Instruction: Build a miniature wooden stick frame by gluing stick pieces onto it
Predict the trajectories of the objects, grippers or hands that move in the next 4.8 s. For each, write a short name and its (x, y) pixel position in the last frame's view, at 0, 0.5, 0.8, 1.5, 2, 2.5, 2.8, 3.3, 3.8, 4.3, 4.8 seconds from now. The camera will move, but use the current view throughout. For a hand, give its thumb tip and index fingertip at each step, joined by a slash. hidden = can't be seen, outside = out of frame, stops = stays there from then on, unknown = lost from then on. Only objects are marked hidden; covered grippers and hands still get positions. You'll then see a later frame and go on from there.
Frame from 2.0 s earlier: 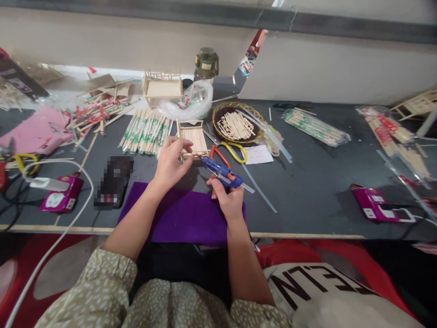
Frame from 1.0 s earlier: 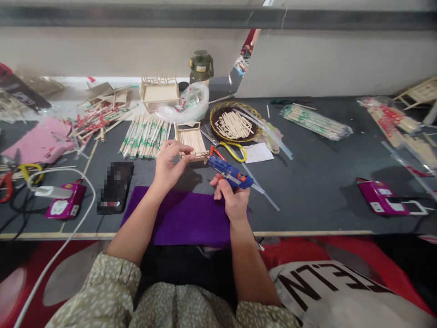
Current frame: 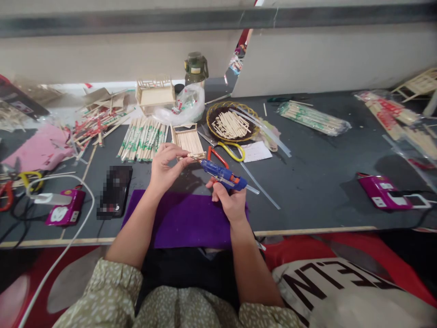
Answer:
blue hot glue gun: (224, 175) (225, 174) (224, 174) (223, 175) (225, 175) (223, 174) (224, 174) (231, 170) (220, 175) stops
right hand: (213, 182)/(210, 184) (215, 180)/(212, 182) (213, 180)/(210, 182) (212, 182)/(209, 183) (212, 182)/(210, 182) (212, 181)/(212, 185) (213, 180)/(212, 181) (221, 177)/(217, 180) (210, 182)/(209, 184) stops

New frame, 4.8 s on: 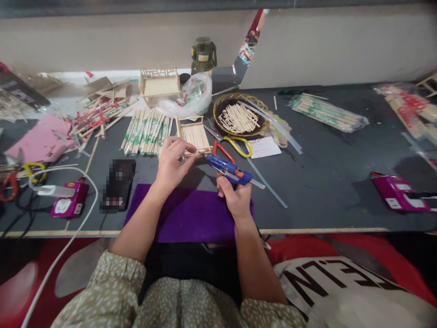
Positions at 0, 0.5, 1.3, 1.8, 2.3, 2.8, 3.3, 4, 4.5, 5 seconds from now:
blue hot glue gun: (229, 169) (228, 170) (229, 169) (229, 170) (229, 170) (229, 170) (237, 170) (233, 161) (228, 160) (229, 160)
short wooden stick piece: (199, 152) (198, 152) (197, 153) (197, 152) (197, 153) (198, 151) (193, 142) (199, 135) (198, 137) (199, 138)
left hand: (198, 153)/(195, 154) (199, 154)/(194, 154) (198, 153)/(194, 153) (196, 152)/(193, 154) (196, 153)/(193, 153) (196, 153)/(194, 152) (191, 144)/(188, 140) (196, 128)/(188, 135) (197, 133)/(190, 140) (197, 136)/(188, 144)
right hand: (218, 176)/(218, 184) (218, 177)/(219, 185) (219, 177)/(220, 186) (219, 177)/(220, 187) (218, 177)/(220, 185) (218, 177)/(219, 184) (225, 176)/(220, 180) (220, 167)/(214, 170) (216, 167)/(215, 172) (218, 167)/(216, 177)

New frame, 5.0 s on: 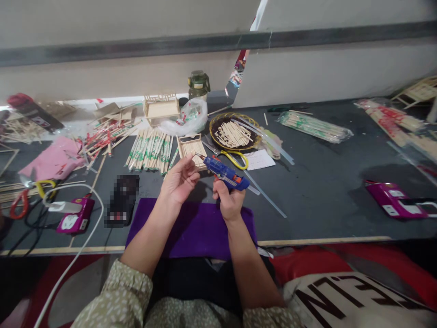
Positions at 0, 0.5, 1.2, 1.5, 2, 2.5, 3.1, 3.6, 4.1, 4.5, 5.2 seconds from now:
blue hot glue gun: (226, 173) (226, 174) (224, 174) (225, 174) (226, 175) (226, 174) (226, 175) (226, 175) (226, 176) (243, 172) (250, 172)
short wooden stick piece: (197, 155) (198, 155) (197, 157) (197, 156) (198, 156) (198, 156) (198, 156) (198, 156) (196, 157) (198, 159) (200, 166)
left hand: (196, 153)/(188, 160) (194, 154)/(188, 160) (192, 155)/(190, 158) (192, 155)/(190, 158) (196, 153)/(191, 157) (195, 153)/(191, 157) (196, 154)/(190, 158) (196, 154)/(191, 159) (194, 153)/(188, 159) (197, 160)/(195, 157) (198, 166)/(199, 166)
right hand: (216, 180)/(215, 189) (216, 182)/(215, 187) (214, 182)/(214, 190) (215, 181)/(214, 190) (216, 181)/(215, 192) (216, 182)/(215, 190) (216, 181)/(214, 187) (215, 183)/(213, 185) (214, 183)/(213, 185) (236, 178)/(225, 181) (243, 176)/(230, 179)

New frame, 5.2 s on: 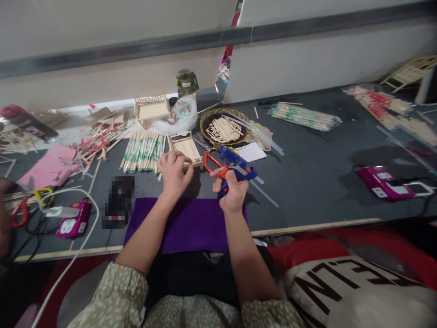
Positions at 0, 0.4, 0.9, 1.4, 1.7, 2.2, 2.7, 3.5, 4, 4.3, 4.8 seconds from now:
blue hot glue gun: (235, 165) (235, 165) (234, 165) (233, 165) (245, 161) (245, 142) (239, 132) (237, 139) stops
left hand: (190, 164)/(190, 164) (190, 165)/(190, 164) (189, 165)/(189, 165) (190, 165)/(190, 165) (190, 165)/(190, 165) (190, 165)/(190, 166) (189, 164)/(190, 165) (190, 164)/(190, 163) (188, 167)/(186, 151) (187, 168)/(186, 145) (186, 167)/(186, 140)
right hand: (229, 169)/(219, 173) (228, 170)/(217, 174) (227, 171)/(217, 175) (225, 170)/(216, 176) (238, 158)/(236, 162) (239, 137)/(243, 139) (241, 125)/(262, 120) (196, 167)/(187, 141) (197, 167)/(189, 142) (194, 166)/(189, 140) (193, 164)/(187, 141)

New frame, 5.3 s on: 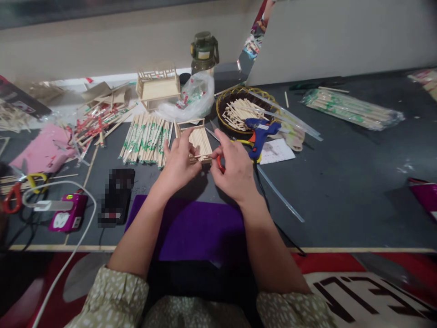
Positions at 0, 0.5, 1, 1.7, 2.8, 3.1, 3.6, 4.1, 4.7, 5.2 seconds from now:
left hand: (196, 162)/(197, 130) (195, 161)/(196, 128) (195, 160)/(195, 129) (197, 159)/(194, 127) (203, 158)/(194, 126) stops
right hand: (216, 160)/(211, 128) (216, 161)/(210, 130) (215, 160)/(209, 130) (215, 160)/(208, 133) (212, 158)/(205, 137) (216, 156)/(206, 137) (210, 158)/(204, 140) (212, 159)/(205, 141) stops

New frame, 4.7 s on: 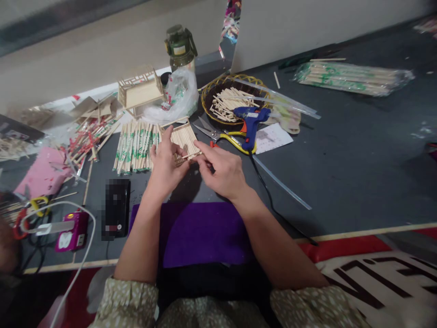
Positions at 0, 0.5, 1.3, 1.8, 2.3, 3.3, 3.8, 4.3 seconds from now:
left hand: (191, 158)/(176, 127) (193, 158)/(178, 126) (186, 160)/(177, 126) (186, 160)/(178, 127) (186, 159)/(179, 128) (189, 157)/(180, 129) (190, 157)/(181, 130) (175, 156)/(155, 125)
right hand: (199, 158)/(191, 142) (199, 159)/(189, 144) (208, 152)/(196, 138) (208, 152)/(196, 139) (207, 154)/(195, 140) (208, 153)/(195, 141) (208, 153)/(195, 141) (216, 146)/(204, 135)

